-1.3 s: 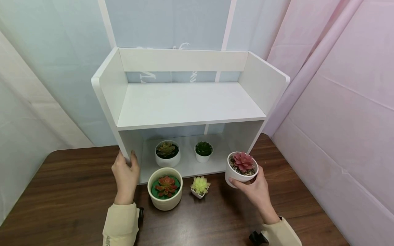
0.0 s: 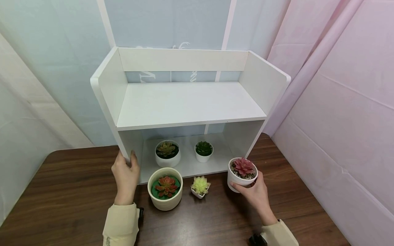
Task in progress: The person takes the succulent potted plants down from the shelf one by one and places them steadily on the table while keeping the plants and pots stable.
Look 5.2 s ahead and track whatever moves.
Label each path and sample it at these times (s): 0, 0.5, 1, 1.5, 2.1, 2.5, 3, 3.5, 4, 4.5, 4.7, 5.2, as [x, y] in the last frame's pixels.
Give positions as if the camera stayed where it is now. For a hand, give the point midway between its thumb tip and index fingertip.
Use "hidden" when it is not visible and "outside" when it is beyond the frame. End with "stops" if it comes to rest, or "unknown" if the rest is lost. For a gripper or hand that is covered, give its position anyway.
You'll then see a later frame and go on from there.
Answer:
right hand: [246, 178] [247, 180] [247, 181] [247, 182] [248, 183] [248, 184] [248, 185] [248, 186] [248, 186] stops

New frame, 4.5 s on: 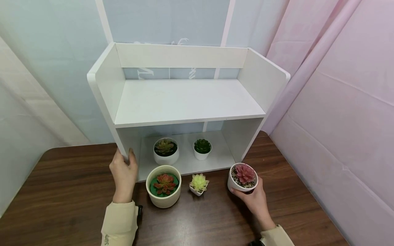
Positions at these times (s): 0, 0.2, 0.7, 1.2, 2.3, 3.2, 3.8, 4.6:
right hand: [246, 184] [247, 184] [249, 184] [251, 182] [248, 172] [239, 164] [228, 160] [213, 159]

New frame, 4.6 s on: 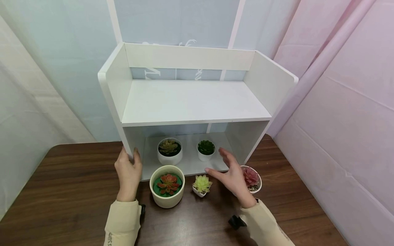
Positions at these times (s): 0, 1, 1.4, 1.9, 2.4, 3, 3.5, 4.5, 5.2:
right hand: [217, 160] [198, 155] [193, 154] [188, 152] [185, 151] [181, 150] [180, 151] [176, 150] [174, 150]

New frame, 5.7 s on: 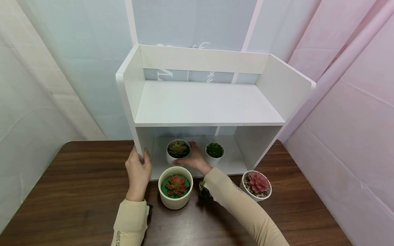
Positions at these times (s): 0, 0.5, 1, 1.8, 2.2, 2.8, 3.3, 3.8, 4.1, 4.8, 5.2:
yellow-green succulent in round white pot: [179, 152] [180, 151] [182, 150] [184, 150] [186, 150] [188, 148] [189, 150] [187, 152] [186, 154] [182, 163] [182, 169]
right hand: [183, 152] [184, 151] [186, 151] [188, 150] [191, 149] [194, 148] [194, 150] [192, 152] [191, 155] [187, 164] [187, 170]

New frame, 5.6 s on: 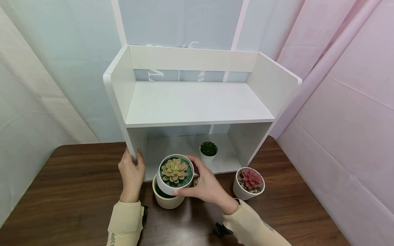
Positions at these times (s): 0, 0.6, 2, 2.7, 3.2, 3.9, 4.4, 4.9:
yellow-green succulent in round white pot: [175, 174] [176, 186] [175, 213] [175, 222] [177, 224] stops
right hand: [181, 175] [182, 187] [181, 214] [181, 221] [181, 224] stops

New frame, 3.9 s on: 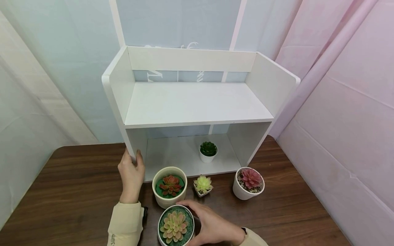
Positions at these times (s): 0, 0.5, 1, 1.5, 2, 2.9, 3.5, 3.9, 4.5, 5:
right hand: [181, 226] [181, 227] [182, 227] [184, 226] [184, 226] [184, 225] [186, 222] [188, 219] [194, 209] [197, 197]

